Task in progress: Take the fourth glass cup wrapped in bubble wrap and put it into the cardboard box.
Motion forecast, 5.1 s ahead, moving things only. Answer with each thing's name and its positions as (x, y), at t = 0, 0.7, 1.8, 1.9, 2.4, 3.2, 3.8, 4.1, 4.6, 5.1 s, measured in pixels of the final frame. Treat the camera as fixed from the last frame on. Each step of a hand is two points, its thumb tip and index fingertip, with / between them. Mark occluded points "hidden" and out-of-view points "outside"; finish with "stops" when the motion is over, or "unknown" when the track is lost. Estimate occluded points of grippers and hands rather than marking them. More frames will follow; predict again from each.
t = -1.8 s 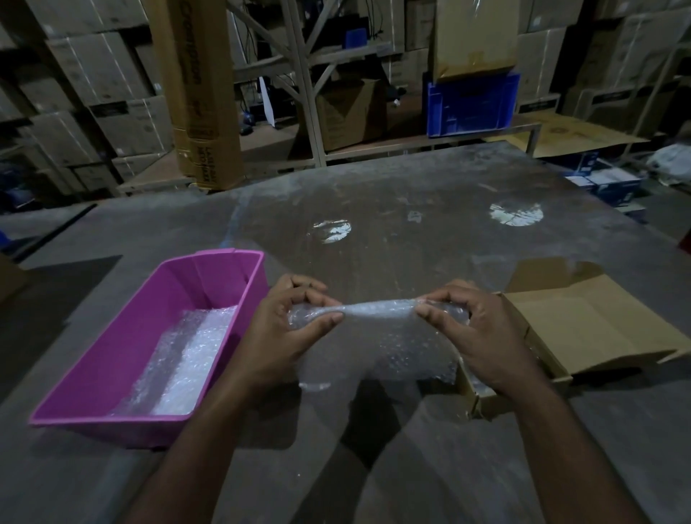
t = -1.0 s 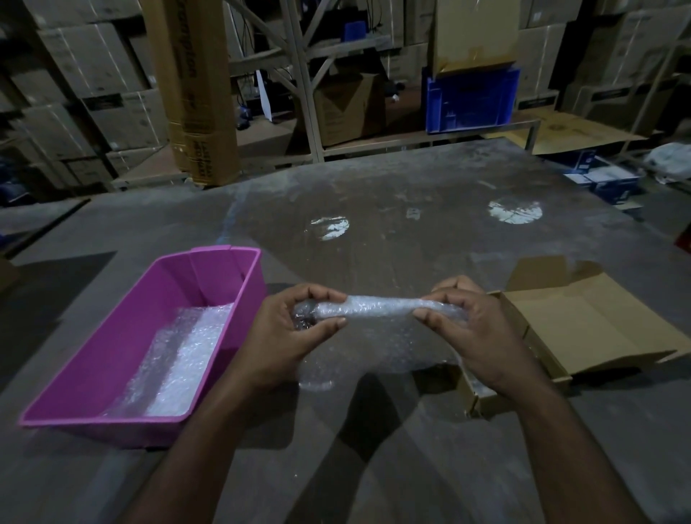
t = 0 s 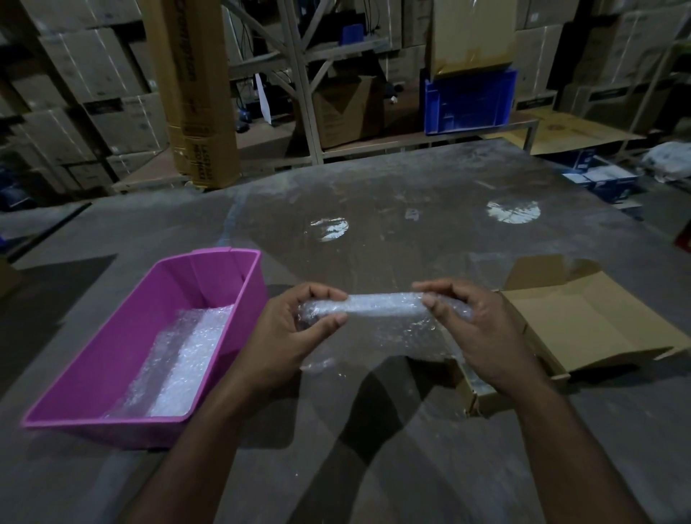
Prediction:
clear bubble wrap sheet: (378, 313) (375, 311) (379, 306) (378, 306) (379, 313) (413, 311) (467, 292) (475, 289) (492, 290) (459, 284)
left hand: (344, 317)/(345, 300) (337, 315)/(332, 306) (340, 314)/(341, 298) (341, 313)/(340, 299) (323, 297)/(341, 289) (377, 317)/(376, 311) (426, 302)/(418, 299) (437, 297)/(427, 289) (444, 309)/(472, 308) (440, 287)/(452, 280)
right hand: (427, 298)/(415, 291) (417, 316)/(414, 300) (418, 316)/(410, 300) (418, 313)/(411, 301) (431, 300)/(409, 287) (454, 310)/(453, 304) (512, 278)/(508, 275) (514, 278)/(514, 273) (515, 279)/(511, 274) (474, 301)/(486, 300)

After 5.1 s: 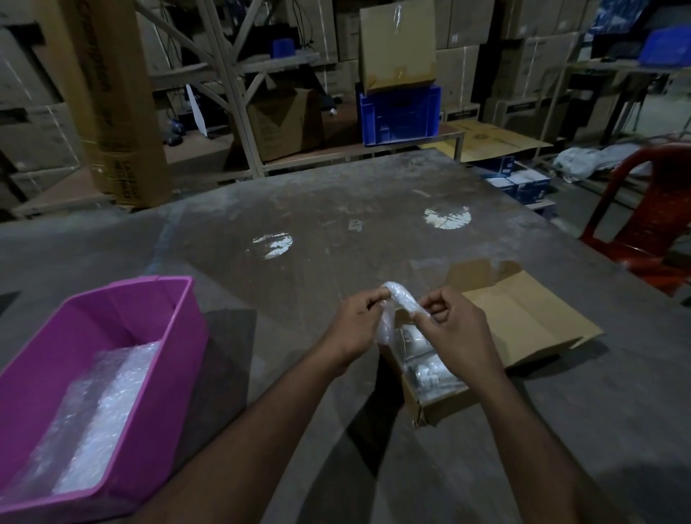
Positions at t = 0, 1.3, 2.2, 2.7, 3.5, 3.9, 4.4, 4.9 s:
clear bubble wrap sheet: (397, 296) (391, 320) (408, 318) (413, 321) (419, 323) (415, 324) (398, 329) (395, 330)
left hand: (380, 301)/(391, 292) (394, 334)/(387, 322) (390, 329)/(387, 320) (396, 336)/(387, 327) (400, 342)/(389, 334) (405, 350)/(391, 338) (374, 328)/(366, 340) (343, 338)/(341, 351)
right hand: (412, 313)/(422, 311) (401, 330)/(410, 329) (424, 312)/(419, 305) (440, 315)/(427, 315) (446, 311)/(435, 308) (449, 322)/(439, 318) (425, 340)/(398, 340) (413, 350)/(389, 342)

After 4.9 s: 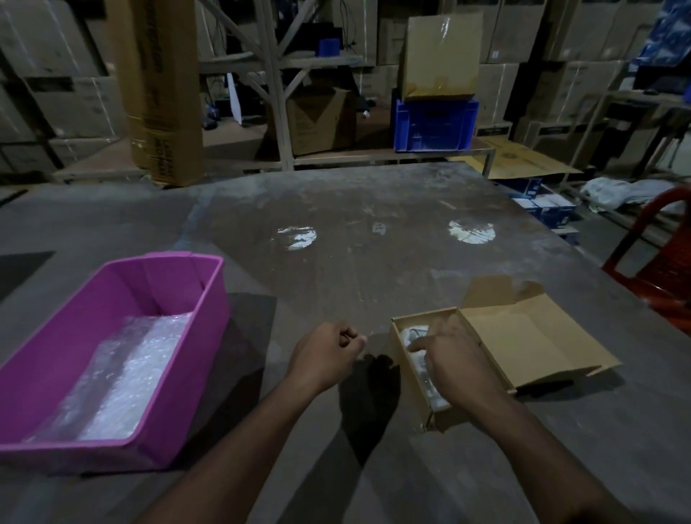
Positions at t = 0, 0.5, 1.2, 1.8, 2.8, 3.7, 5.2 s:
clear bubble wrap sheet: (117, 376) (117, 376) (148, 354) (132, 375) (258, 343) (304, 382) (334, 355)
left hand: (364, 335)/(360, 347) (195, 322)/(197, 321) (120, 416)/(115, 371) (100, 345)/(99, 345) (225, 336)/(224, 327) (309, 375)/(305, 347) (282, 339)/(277, 326)
right hand: (430, 356)/(406, 345) (238, 343)/(214, 341) (153, 417)/(147, 406) (145, 340)/(136, 345) (283, 324)/(282, 328) (328, 353)/(341, 357) (374, 340)/(380, 325)

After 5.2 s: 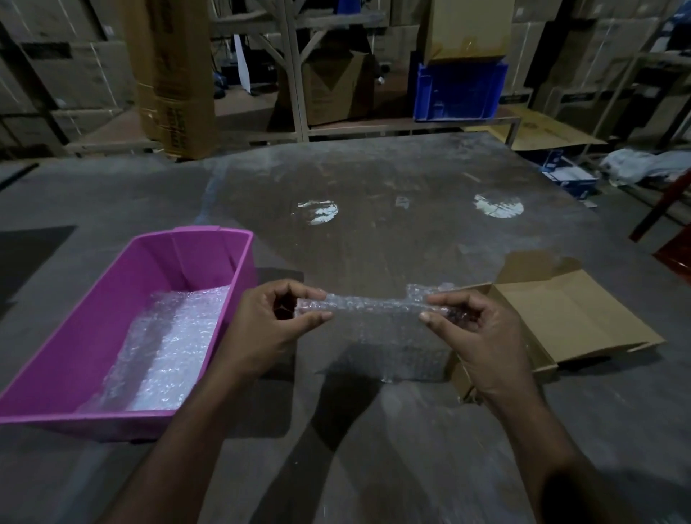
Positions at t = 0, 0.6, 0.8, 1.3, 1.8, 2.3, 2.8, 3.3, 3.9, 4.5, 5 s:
clear bubble wrap sheet: (378, 330) (374, 316) (375, 332) (379, 330) (374, 310) (372, 320) (372, 305) (371, 303) (369, 315) (371, 297) (374, 308)
left hand: (330, 314)/(323, 301) (315, 289)/(296, 295) (308, 290)/(321, 289) (335, 318)/(331, 291) (318, 293)/(325, 295) (330, 308)/(333, 285) (319, 290)/(320, 284) (332, 315)/(332, 289) (305, 288)/(320, 286) (326, 305)/(326, 296) (306, 295)/(326, 295)
right hand: (423, 315)/(430, 300) (432, 301)/(435, 291) (433, 295)/(425, 287) (424, 312)/(426, 301) (431, 297)/(426, 291) (419, 313)/(419, 294) (433, 293)/(421, 284) (420, 307)/(418, 298) (428, 299)/(415, 287) (424, 296)/(418, 294) (421, 299)/(413, 289)

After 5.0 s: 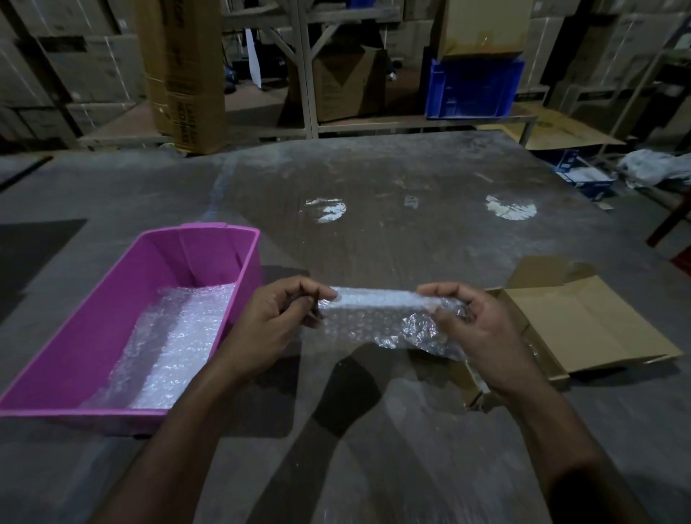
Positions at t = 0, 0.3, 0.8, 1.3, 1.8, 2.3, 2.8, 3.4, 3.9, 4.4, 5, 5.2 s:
clear bubble wrap sheet: (380, 312) (375, 303) (377, 308) (381, 308) (413, 314) (478, 301) (512, 305) (527, 291) (512, 291) (502, 294) (492, 301) (487, 305)
left hand: (311, 297)/(331, 298) (336, 319)/(334, 296) (322, 298)/(327, 287) (336, 316)/(340, 296) (358, 311)/(356, 321) (419, 301)/(424, 299) (475, 337)/(484, 311) (479, 303)/(481, 292) (482, 299)/(484, 287) (466, 291)/(454, 291) (448, 300)/(441, 298) (451, 302)/(444, 304)
right hand: (428, 305)/(421, 294) (425, 312)/(421, 303) (434, 297)/(422, 276) (431, 309)/(426, 303) (463, 302)/(455, 291) (530, 292)/(524, 285) (539, 276)/(530, 272) (536, 293)/(530, 275) (520, 283)/(520, 283) (516, 288)/(519, 285) (510, 297)/(507, 296) (510, 304)/(503, 303)

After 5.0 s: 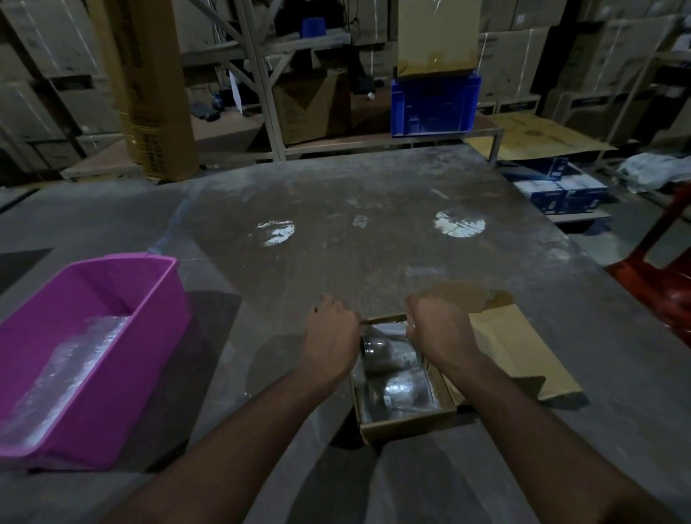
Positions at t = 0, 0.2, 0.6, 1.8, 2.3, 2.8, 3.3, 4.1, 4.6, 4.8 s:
clear bubble wrap sheet: (387, 328) (384, 333) (388, 335) (392, 334) (397, 334) (394, 334) (386, 334) (405, 330) stops
left hand: (355, 326)/(351, 324) (355, 329)/(351, 331) (355, 347)/(357, 340) (354, 349)/(355, 337) (359, 354)/(357, 319) (357, 351)/(357, 314) (356, 351)/(356, 316) (266, 343)/(269, 339) (32, 371)/(34, 365) (24, 389)/(26, 375)
right hand: (417, 323)/(412, 321) (420, 329)/(413, 328) (417, 339)/(417, 332) (415, 341)/(418, 347) (428, 340)/(423, 339) (417, 338)/(415, 335) (407, 337)/(396, 333) (310, 345)/(290, 342) (83, 362)/(63, 363) (51, 392)/(59, 394)

